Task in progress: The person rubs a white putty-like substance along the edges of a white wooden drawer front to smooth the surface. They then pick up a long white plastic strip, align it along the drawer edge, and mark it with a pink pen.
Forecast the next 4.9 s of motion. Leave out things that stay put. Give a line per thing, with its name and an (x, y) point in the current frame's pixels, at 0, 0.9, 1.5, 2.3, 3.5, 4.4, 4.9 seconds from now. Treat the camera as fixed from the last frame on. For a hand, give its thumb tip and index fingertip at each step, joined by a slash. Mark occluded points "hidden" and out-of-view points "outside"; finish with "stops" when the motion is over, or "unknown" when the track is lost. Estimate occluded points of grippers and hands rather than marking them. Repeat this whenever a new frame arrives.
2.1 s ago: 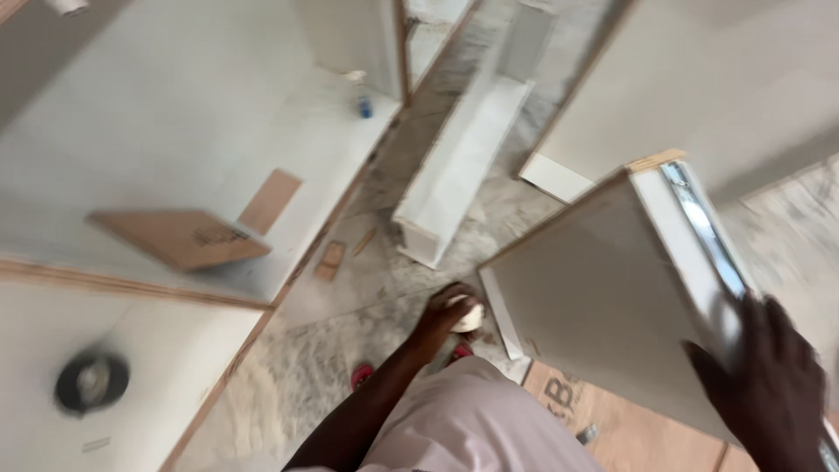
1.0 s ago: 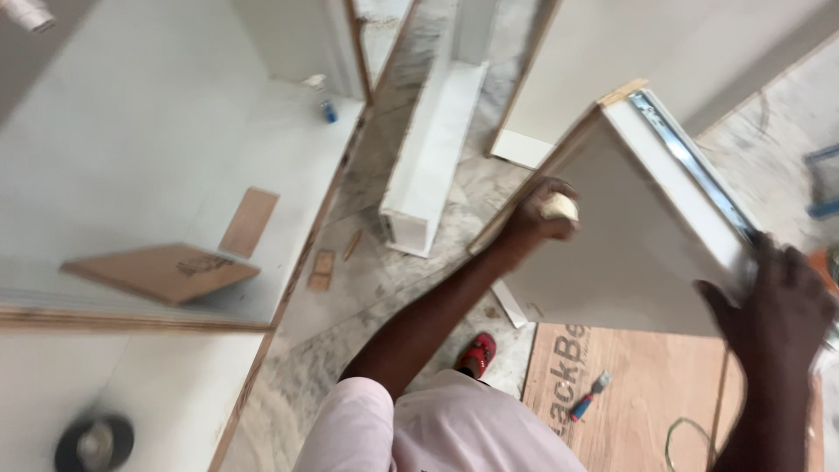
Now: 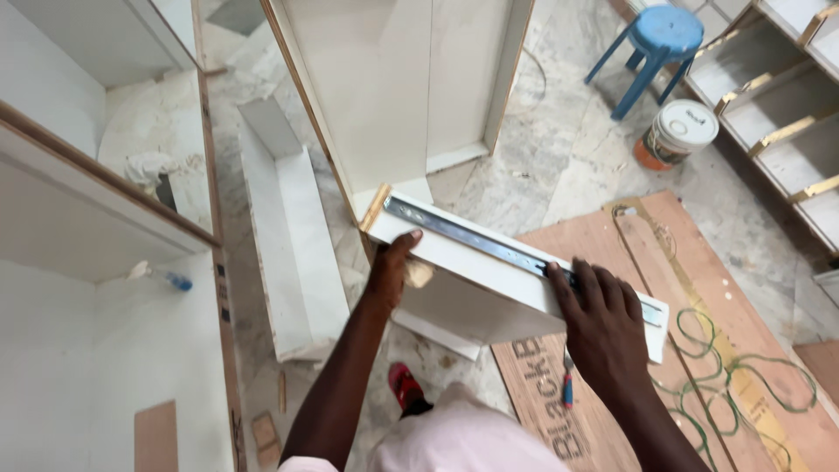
white drawer with metal slide rail: (492, 282) (422, 303) outside outside outside outside outside
ball of white putty: (417, 273) (366, 390) outside outside outside outside outside
left hand: (416, 233)/(425, 229) (350, 364)/(328, 329) outside outside outside outside outside
right hand: (582, 309)/(555, 263) (533, 255)/(470, 232) (351, 391)/(268, 441) outside outside outside outside

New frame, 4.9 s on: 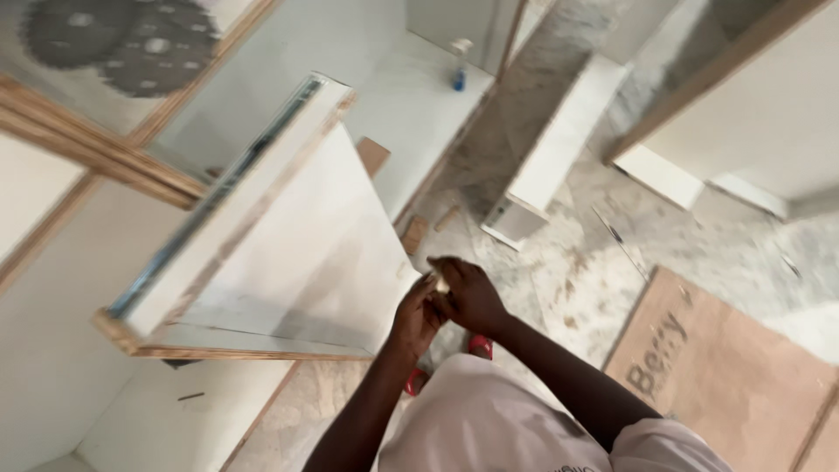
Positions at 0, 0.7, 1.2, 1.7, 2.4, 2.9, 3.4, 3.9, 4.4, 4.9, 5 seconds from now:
ball of white putty: (439, 282) (547, 317) (657, 305) hidden hidden outside outside outside outside outside outside
left hand: (429, 276)/(439, 271) (551, 296)/(549, 298) (666, 269)/(676, 294) outside outside outside outside outside outside outside outside
right hand: (434, 298)/(431, 260) (552, 339)/(564, 291) (795, 329)/outside outside outside outside outside outside outside outside outside

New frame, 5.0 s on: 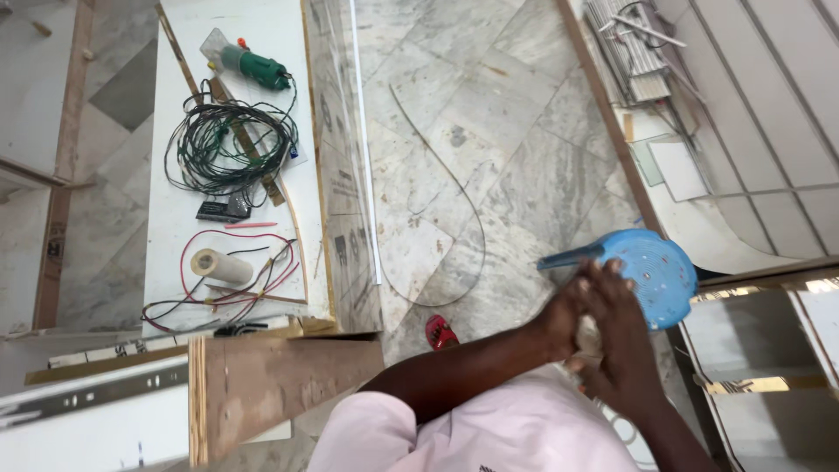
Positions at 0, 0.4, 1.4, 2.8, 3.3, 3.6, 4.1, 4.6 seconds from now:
ball of white putty: (587, 341) (523, 225) (464, 177) hidden (446, 215) (445, 210) (487, 225) (429, 215)
long white plastic edging strip: (478, 226) (478, 226) (478, 226) (461, 205) (438, 197) (435, 194) (486, 177) (413, 113)
left hand: (582, 266)/(619, 263) (507, 181)/(541, 182) (456, 169)/(458, 170) (456, 222)/(451, 218) (450, 211)/(439, 208) (450, 204)/(448, 207) (494, 223)/(492, 222) (447, 202)/(416, 195)
right hand: (567, 348)/(589, 281) (509, 229)/(505, 179) (458, 165)/(455, 171) (464, 220)/(460, 213) (455, 217)/(448, 209) (465, 220)/(454, 211) (475, 167)/(466, 168) (459, 213)/(439, 203)

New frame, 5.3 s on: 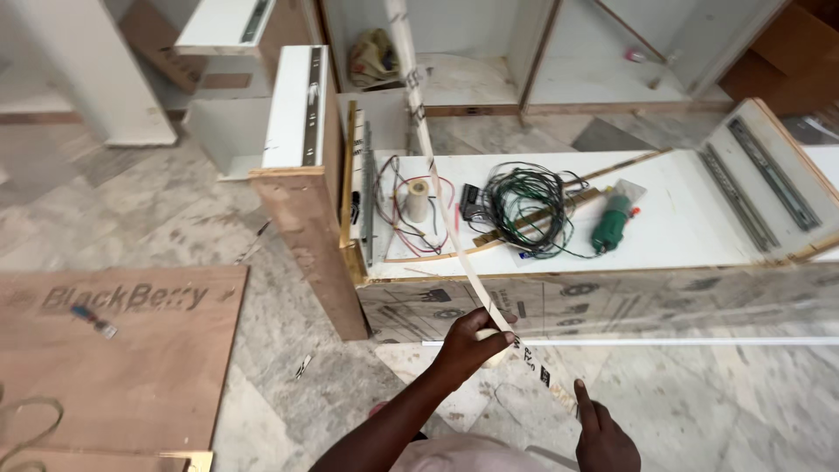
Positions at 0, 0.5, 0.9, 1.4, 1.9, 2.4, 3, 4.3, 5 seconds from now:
ball of white putty: (493, 351) (411, 336) (457, 357) (452, 362) (471, 372) (488, 391) (456, 371) (226, 321) (230, 275)
long white plastic edging strip: (452, 236) (317, 266) (434, 319) (425, 319) (448, 322) (465, 324) (454, 321) (291, 307) (307, 270)
left hand: (508, 337)/(509, 326) (412, 309)/(420, 316) (458, 328)/(466, 327) (459, 336)/(467, 330) (481, 347)/(490, 346) (502, 365)/(510, 355) (478, 358)/(473, 362) (224, 289)/(242, 289) (231, 251)/(234, 237)
right hand: (592, 424)/(580, 383) (578, 393)/(557, 360) (534, 409)/(535, 383) (539, 413)/(533, 407) (525, 411)/(527, 416) (545, 421)/(545, 416) (521, 424)/(525, 393) (353, 356)/(357, 343) (321, 273)/(307, 251)

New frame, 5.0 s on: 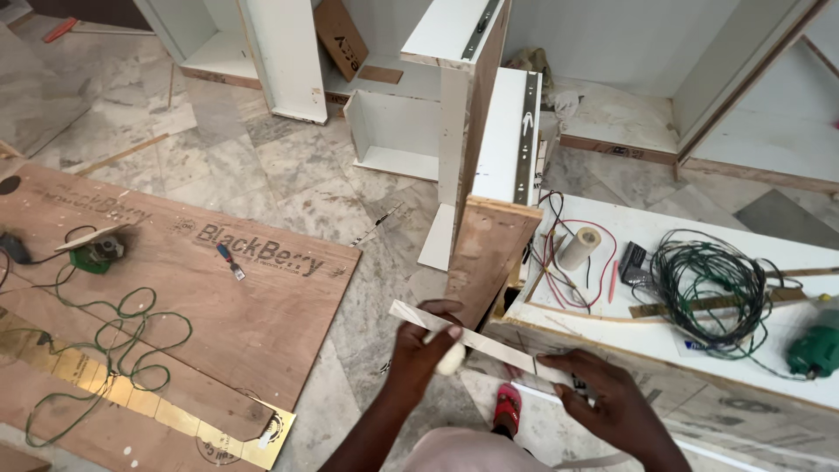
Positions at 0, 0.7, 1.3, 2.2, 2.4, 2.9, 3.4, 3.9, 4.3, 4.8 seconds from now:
ball of white putty: (451, 358) (455, 244) (413, 224) (475, 235) (481, 231) (483, 240) (472, 239) (482, 242) (484, 239) (468, 235)
long white plastic edging strip: (505, 354) (545, 233) (489, 210) (549, 241) (547, 232) (538, 241) (538, 240) (541, 240) (542, 241) (523, 238)
left hand: (458, 332)/(458, 311) (481, 238)/(468, 214) (435, 220)/(424, 195) (499, 237)/(500, 215) (506, 234)/(506, 211) (507, 243)/(506, 218) (497, 243)/(495, 216) (510, 242)/(504, 216) (511, 245)/(508, 214) (491, 242)/(491, 212)
right hand: (557, 393)/(545, 360) (581, 251)/(564, 221) (529, 232)/(506, 212) (567, 259)/(566, 236) (556, 248)/(553, 225) (559, 258)/(557, 234) (563, 260)/(560, 239) (566, 263)/(563, 240) (564, 263)/(561, 240) (542, 259)/(542, 237)

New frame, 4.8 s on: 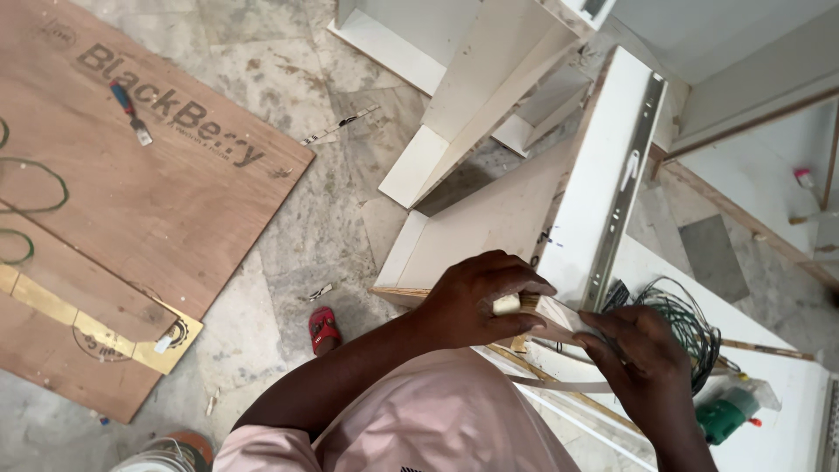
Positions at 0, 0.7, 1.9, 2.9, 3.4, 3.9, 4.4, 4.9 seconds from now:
ball of white putty: (506, 304) (482, 283) (492, 219) (514, 217) (523, 216) (546, 220) (563, 221) (557, 249)
long white plastic edging strip: (574, 324) (563, 306) (581, 227) (588, 224) (584, 228) (617, 247) (639, 250) (652, 251)
left hand: (535, 324)/(548, 288) (507, 296)/(523, 263) (541, 229)/(542, 193) (542, 218)/(551, 194) (550, 226)/(548, 194) (575, 244)/(588, 205) (592, 245)/(602, 207) (592, 261)/(605, 228)
right hand: (583, 344)/(592, 315) (578, 332)/(595, 302) (591, 255)/(607, 225) (592, 247)/(605, 221) (596, 252)/(608, 228) (622, 277)/(637, 255) (650, 282)/(660, 256) (668, 277)/(677, 252)

